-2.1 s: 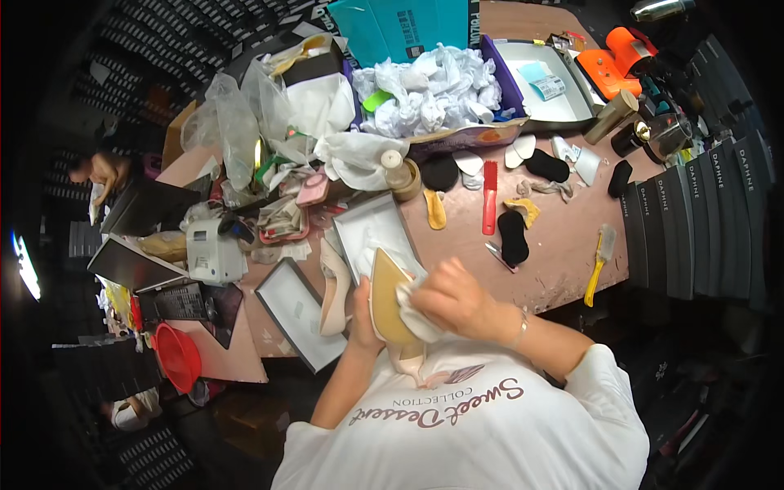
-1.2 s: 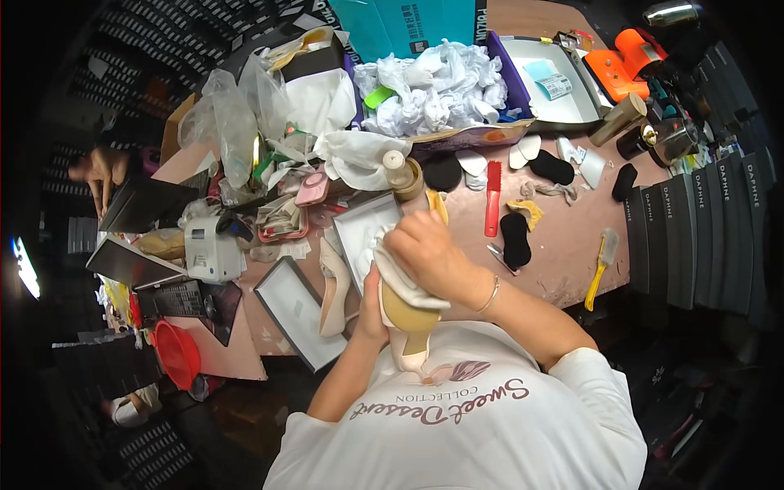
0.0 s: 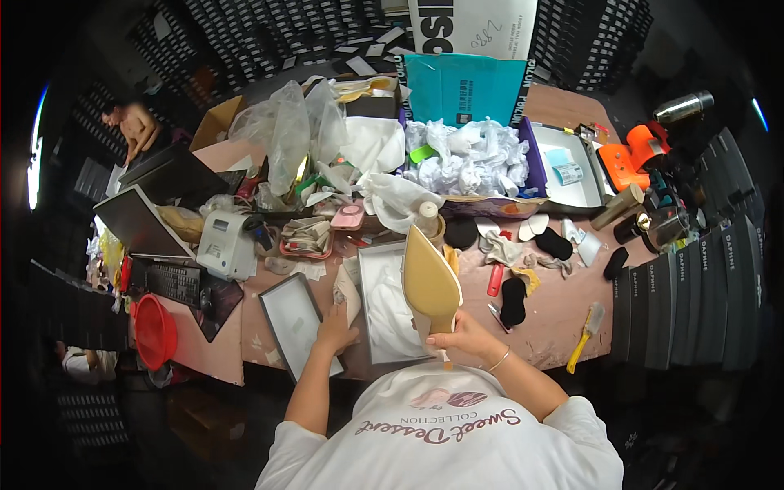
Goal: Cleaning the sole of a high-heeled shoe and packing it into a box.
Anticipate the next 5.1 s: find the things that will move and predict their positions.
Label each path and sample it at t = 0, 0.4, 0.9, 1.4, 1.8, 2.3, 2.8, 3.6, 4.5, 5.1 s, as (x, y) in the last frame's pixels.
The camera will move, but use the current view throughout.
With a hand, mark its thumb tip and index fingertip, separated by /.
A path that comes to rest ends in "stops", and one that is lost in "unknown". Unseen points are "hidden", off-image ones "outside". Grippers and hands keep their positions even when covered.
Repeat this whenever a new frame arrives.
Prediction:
cream pointed high-heeled shoe: (432, 292) (444, 295) (461, 325) (456, 316) (442, 307) (450, 322) (436, 323) hidden (391, 306) (391, 306)
cream pointed high-heeled shoe: (345, 298) (339, 294) (405, 326) (401, 315) (393, 309) (397, 324) (390, 332) (410, 315) (392, 358) (395, 360)
white cleaning cloth: (503, 250) (503, 250) (503, 250) (503, 250) (503, 250) (503, 250) (503, 250) (493, 248) (426, 375) (423, 375)
left hand: (353, 330)/(343, 301) (348, 329)/(339, 308) (403, 376)/(408, 349) (404, 364)/(410, 332) (360, 312)/(400, 303) (356, 322)/(399, 313) (355, 310)/(390, 297) (359, 303)/(412, 287) (359, 353)/(402, 329) (359, 357)/(406, 331)
right hand: (428, 342)/(422, 323) (434, 347)/(430, 327) (445, 375)/(438, 350) (440, 368)/(434, 343) (438, 355)/(431, 339) (439, 369)/(432, 345) (431, 366)/(427, 343) (491, 249)/(496, 238) (431, 387)/(422, 373) (429, 385)/(419, 372)

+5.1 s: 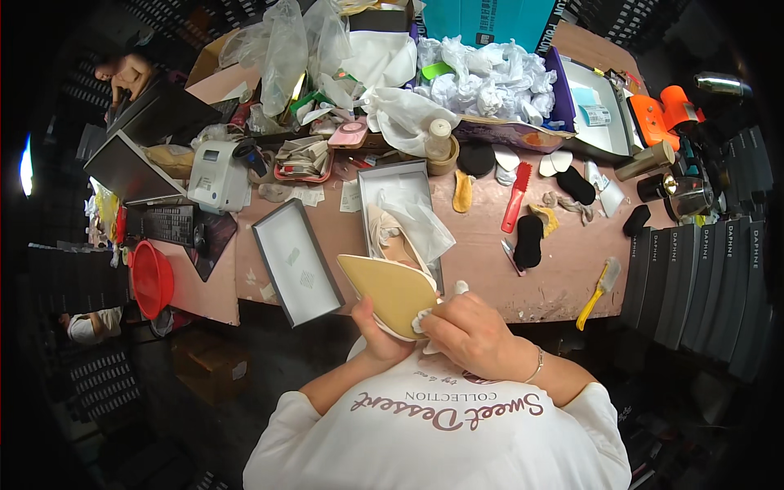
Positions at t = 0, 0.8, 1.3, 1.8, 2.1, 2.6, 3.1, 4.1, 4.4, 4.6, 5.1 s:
cream pointed high-heeled shoe: (396, 300) (392, 292) (396, 295) (396, 292) (396, 289) (403, 293) stops
white cleaning cloth: (428, 321) (426, 302) (427, 289) (433, 313) (436, 314) (439, 295) (430, 298) (456, 302) (441, 279) (435, 289) (433, 301)
left hand: (353, 296)/(410, 266) (349, 283)/(405, 260) (352, 286)/(407, 262) (352, 286)/(410, 259) (351, 282)/(407, 254) (355, 282)/(417, 260) (365, 284)/(427, 266) (358, 276)/(419, 259) (361, 278)/(423, 261) (356, 277)/(414, 257) (363, 281)/(423, 262)
right hand: (434, 334)/(423, 318) (429, 318)/(422, 303) (431, 301)/(424, 284) (438, 323)/(431, 305) (441, 322)/(436, 308) (442, 316)/(442, 299) (441, 322)/(430, 301) (460, 321)/(461, 307) (445, 298)/(446, 281) (443, 312)/(438, 297) (436, 320)/(432, 303)

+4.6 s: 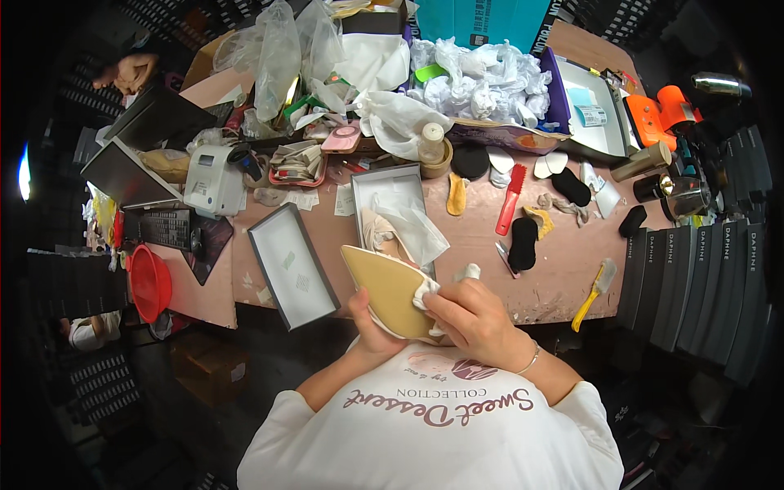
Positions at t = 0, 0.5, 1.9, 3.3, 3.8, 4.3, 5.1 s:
cream pointed high-heeled shoe: (397, 296) (398, 296) (385, 267) (392, 276) (380, 279) (367, 271) (382, 271)
white cleaning cloth: (428, 296) (425, 309) (454, 292) (406, 308) (459, 284) (428, 297) (372, 291)
left hand: (349, 285)/(407, 264) (357, 288)/(416, 269) (332, 232)/(403, 236) (345, 247)/(401, 241) (326, 251)/(393, 248) (310, 239)/(375, 237) (336, 238)/(388, 230)
right hand: (435, 319)/(430, 305) (429, 327)/(424, 311) (446, 281)/(449, 274) (409, 309)/(406, 297) (453, 281)/(454, 267) (427, 298)/(415, 280) (391, 317)/(372, 300)

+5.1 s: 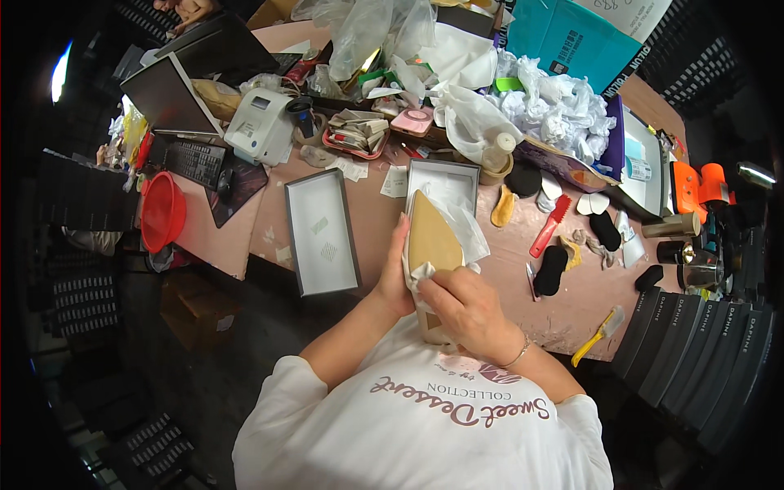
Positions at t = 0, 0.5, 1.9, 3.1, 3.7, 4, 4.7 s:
cream pointed high-heeled shoe: (454, 245) (454, 245) (454, 245) (454, 245) (454, 245) (454, 245) (498, 242)
cream pointed high-heeled shoe: (431, 260) (434, 263) (441, 268) (436, 260) (427, 264) (392, 270) (472, 225)
white cleaning cloth: (423, 277) (432, 299) (428, 275) (480, 288) (455, 339) (472, 311) (521, 322)
left hand: (395, 215)/(446, 222) (397, 216)/(448, 223) (404, 216)/(458, 227) (376, 209)/(442, 233) (367, 218)/(420, 232) (330, 232)/(381, 232) (386, 195)/(412, 197)
right hand: (432, 307)/(422, 286) (441, 318)/(436, 303) (436, 296)/(431, 281) (478, 277)/(482, 270) (455, 326)/(456, 316) (466, 295)/(461, 280) (534, 290)/(528, 285)

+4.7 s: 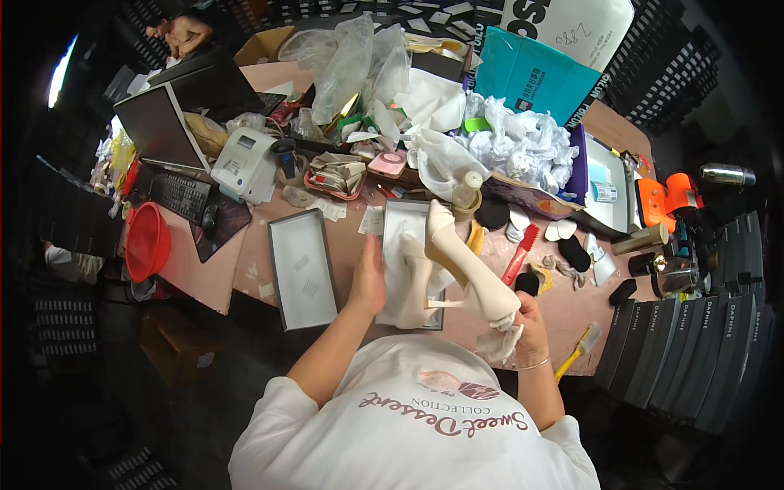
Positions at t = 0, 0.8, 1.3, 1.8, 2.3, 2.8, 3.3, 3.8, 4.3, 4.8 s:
cream pointed high-heeled shoe: (468, 266) (414, 273) (429, 291) (438, 304) (432, 291) (382, 284) (468, 278) (505, 279) (474, 293) (482, 296)
cream pointed high-heeled shoe: (413, 281) (413, 281) (413, 281) (413, 281) (413, 281) (413, 281) (413, 281) (415, 258) (419, 279) (428, 282)
white cleaning cloth: (497, 343) (474, 340) (465, 331) (438, 297) (426, 306) (519, 240) stops
left hand: (366, 232)/(389, 235) (363, 219)/(409, 223) (383, 236)/(434, 250) (407, 253)/(450, 264) (402, 247)/(443, 257) (339, 233)/(376, 237) (408, 246)/(411, 237) (417, 291)/(413, 270) (415, 331)/(423, 307) (422, 333)/(426, 322)
right hand: (507, 312)/(501, 308) (472, 305)/(467, 303) (465, 326)/(470, 315) (443, 294)/(441, 280) (439, 306)/(439, 297) (521, 236)/(529, 226) (447, 329)/(440, 307) (475, 319)/(475, 296) (452, 336)/(448, 320) (452, 338)/(450, 317)

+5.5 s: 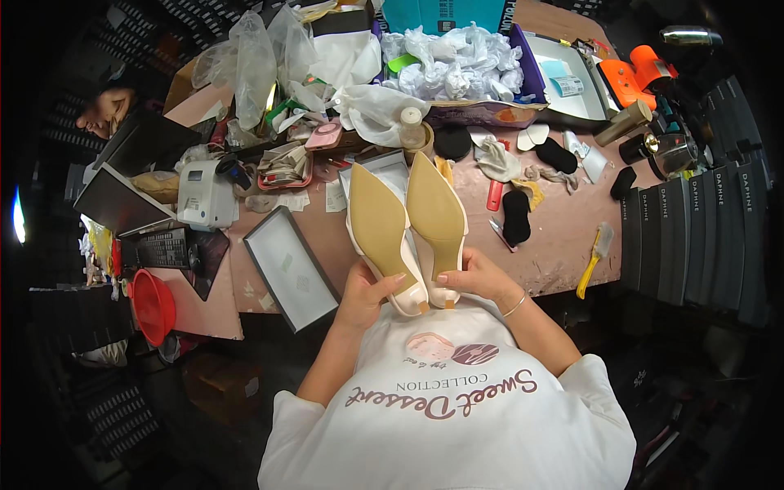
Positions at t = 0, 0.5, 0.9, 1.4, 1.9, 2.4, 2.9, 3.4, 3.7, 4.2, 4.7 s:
cream pointed high-heeled shoe: (437, 225) (437, 224) (434, 221) (430, 227) (427, 230) (434, 220) (436, 221) (429, 222) (428, 223) (423, 224) (451, 277)
cream pointed high-heeled shoe: (382, 234) (388, 228) (391, 226) (384, 235) (376, 241) (377, 230) (381, 229) (377, 228) (393, 211) stops
left hand: (401, 279)/(397, 249) (401, 276)/(396, 250) (399, 278)/(395, 250) (396, 272)/(392, 246) (396, 258)/(392, 238) (402, 266)/(395, 239) (402, 268)/(398, 243) (395, 263)/(383, 237) (417, 284)/(383, 236) (392, 259)/(399, 236) (410, 295)/(433, 290)
right hand: (438, 280)/(430, 265) (439, 275)/(430, 262) (438, 277)/(428, 261) (433, 274)/(424, 259) (430, 260)/(422, 252) (435, 268)/(427, 255) (436, 269)/(428, 257) (429, 267)/(422, 256) (421, 255)/(416, 248) (461, 201)/(467, 199) (451, 188)/(456, 183)

